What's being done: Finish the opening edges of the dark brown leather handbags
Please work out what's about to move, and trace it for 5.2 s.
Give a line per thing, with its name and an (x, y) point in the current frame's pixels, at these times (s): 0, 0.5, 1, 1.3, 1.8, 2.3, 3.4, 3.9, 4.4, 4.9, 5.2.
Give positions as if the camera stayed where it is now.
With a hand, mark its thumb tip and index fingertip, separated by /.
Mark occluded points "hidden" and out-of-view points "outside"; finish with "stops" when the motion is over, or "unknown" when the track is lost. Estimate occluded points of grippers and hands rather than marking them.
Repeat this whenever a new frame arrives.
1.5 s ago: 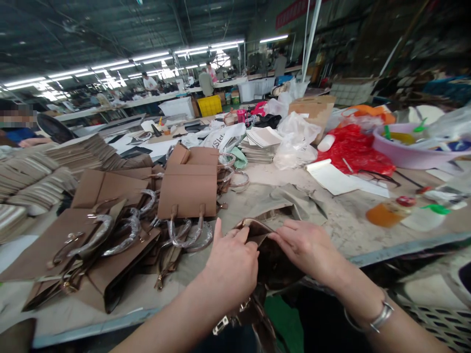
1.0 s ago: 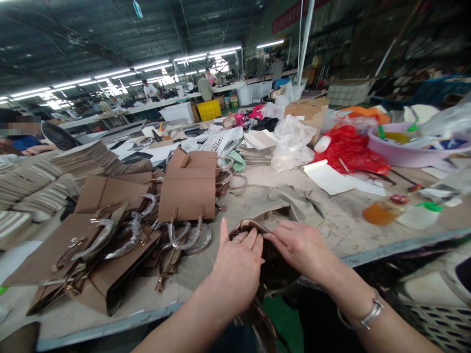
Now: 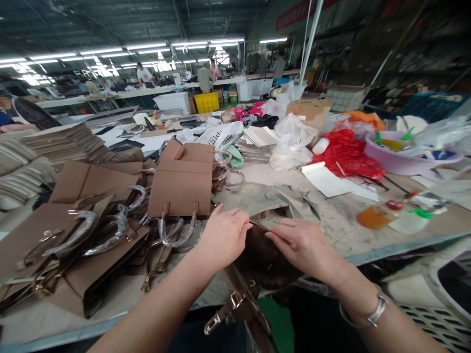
dark brown leather handbag: (256, 273) (255, 273) (255, 270) (246, 281) (251, 285) (254, 281) (252, 284) (248, 285) (252, 285) (249, 285) (251, 296)
left hand: (247, 223)/(246, 229) (248, 222)/(246, 228) (249, 224)/(249, 223) (221, 244)/(233, 219) (237, 235)/(238, 239) (243, 240)/(240, 231) (228, 238)/(235, 235) (226, 240)/(233, 238) (229, 238)/(230, 243) (231, 235)/(233, 240) (232, 236)/(235, 240)
right hand: (271, 235)/(279, 244) (266, 242)/(276, 243) (260, 225)/(267, 233) (263, 236)/(268, 245) (251, 254)/(265, 243) (253, 231)/(258, 237) stops

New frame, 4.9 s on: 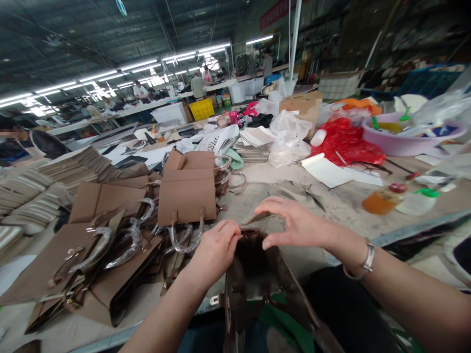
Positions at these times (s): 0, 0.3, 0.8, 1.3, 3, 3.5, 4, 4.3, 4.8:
dark brown leather handbag: (259, 279) (261, 290) (261, 286) (261, 281) (272, 281) (277, 279) (275, 286) (279, 291) (276, 293)
grey-beige cloth: (278, 199) (278, 200) (277, 199) (277, 199) hidden (280, 196) (290, 198) (297, 199) (302, 206)
left hand: (237, 235)/(239, 239) (238, 235)/(241, 239) (241, 237)/(242, 238) (243, 236)/(246, 234) (250, 231)/(248, 232) (248, 229)/(244, 238) (248, 234)/(252, 232) (245, 228)/(247, 234) (236, 228)/(240, 223)
right hand: (264, 246)/(254, 219) (254, 243)/(255, 238) (257, 232)/(257, 237) (256, 227)/(257, 232) unknown

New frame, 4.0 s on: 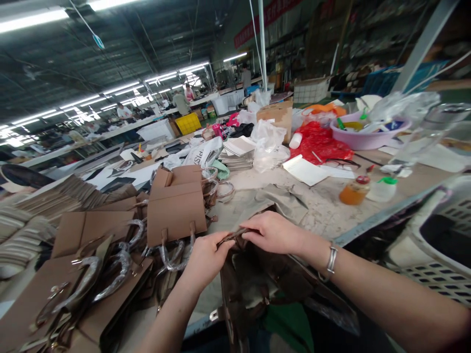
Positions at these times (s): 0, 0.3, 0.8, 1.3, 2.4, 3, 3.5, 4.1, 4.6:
grey-beige cloth: (268, 203) (274, 204) (280, 211) (274, 211) (263, 244) (267, 251) (287, 243) (272, 251) (265, 244)
left hand: (232, 242)/(237, 240) (230, 237)/(233, 242) (222, 238)/(226, 233) (223, 242)/(221, 232) (227, 235)/(233, 239) (227, 235)/(232, 239) (228, 237)/(234, 234) (233, 237)/(238, 235) (234, 239)/(239, 238)

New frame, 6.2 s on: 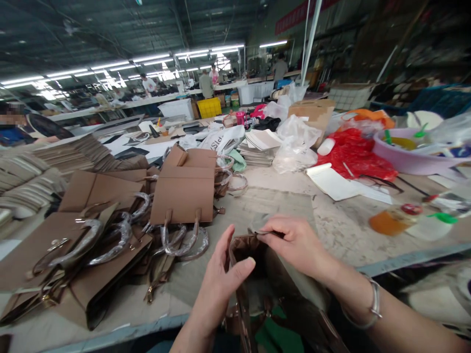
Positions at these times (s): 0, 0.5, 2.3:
dark brown leather handbag: (271, 299) (272, 308) (184, 340)
grey-beige cloth: (303, 284) (247, 212) (301, 249)
left hand: (250, 260)/(233, 230) (249, 274)/(238, 244) outside
right hand: (261, 235)/(260, 241) (241, 242)/(237, 245) outside

